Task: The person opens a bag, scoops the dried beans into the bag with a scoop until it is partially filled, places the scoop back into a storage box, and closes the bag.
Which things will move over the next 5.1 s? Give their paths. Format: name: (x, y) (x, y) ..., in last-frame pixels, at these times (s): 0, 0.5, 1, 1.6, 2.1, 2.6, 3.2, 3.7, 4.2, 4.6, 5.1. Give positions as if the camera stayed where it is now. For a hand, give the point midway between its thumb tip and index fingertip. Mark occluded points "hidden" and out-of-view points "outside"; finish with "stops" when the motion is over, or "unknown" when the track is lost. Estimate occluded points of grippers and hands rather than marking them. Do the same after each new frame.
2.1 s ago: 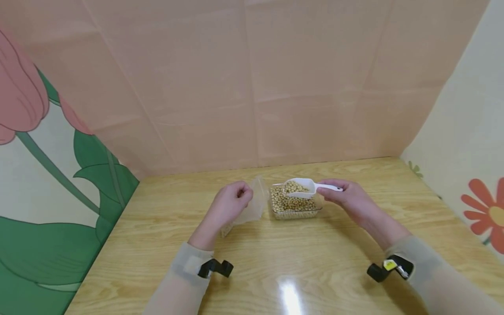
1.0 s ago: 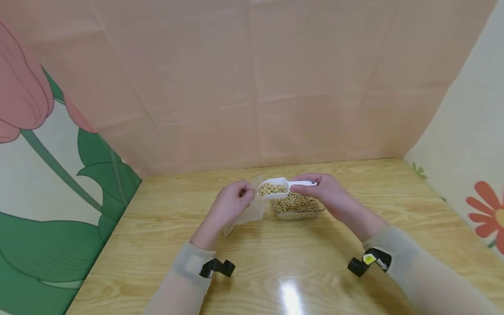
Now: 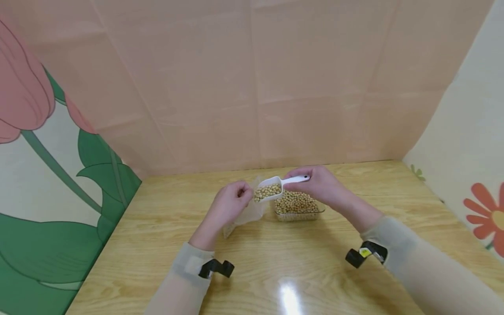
white plastic scoop: (273, 187) (274, 186) (274, 185) (284, 182) (303, 182) (317, 183) (323, 186) (323, 187) (320, 188) (315, 192) (311, 196)
right hand: (293, 185) (292, 184) (293, 183) (305, 179) (325, 180) (338, 182) (343, 184) (341, 184) (337, 185) (331, 189) (325, 194)

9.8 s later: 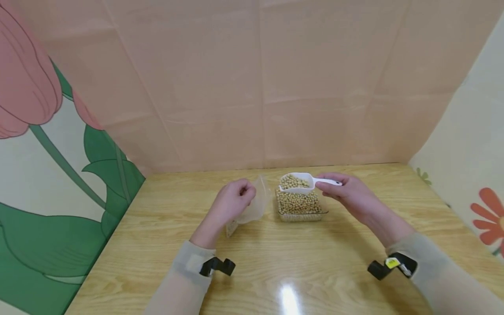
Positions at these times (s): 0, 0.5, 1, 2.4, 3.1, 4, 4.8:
white plastic scoop: (302, 182) (286, 183) (279, 187) (275, 187) (280, 184) (309, 183) (317, 192)
right hand: (325, 183) (310, 183) (302, 186) (293, 186) (300, 184) (331, 183) (337, 190)

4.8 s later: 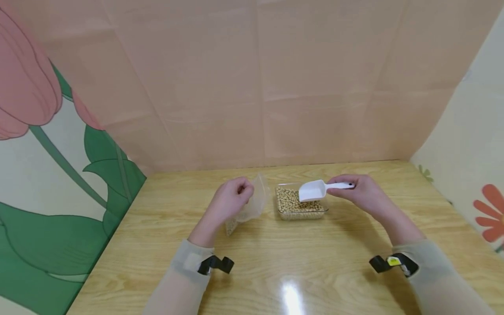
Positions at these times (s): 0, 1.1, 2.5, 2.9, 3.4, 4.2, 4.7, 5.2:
white plastic scoop: (317, 190) (310, 196) (303, 198) (303, 197) (303, 193) (305, 184) (297, 180) (283, 181)
right hand: (337, 188) (327, 195) (320, 196) (322, 195) (324, 194) (328, 185) (321, 180) (307, 180)

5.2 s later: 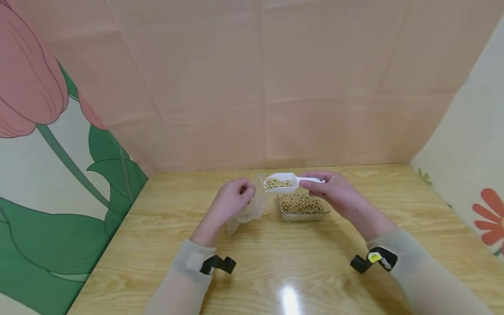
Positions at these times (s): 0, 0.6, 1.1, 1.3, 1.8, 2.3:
white plastic scoop: (286, 182) (279, 185) (277, 185) (276, 186) (277, 185) (279, 182)
right hand: (309, 182) (301, 183) (298, 182) (298, 182) (296, 182) (299, 179)

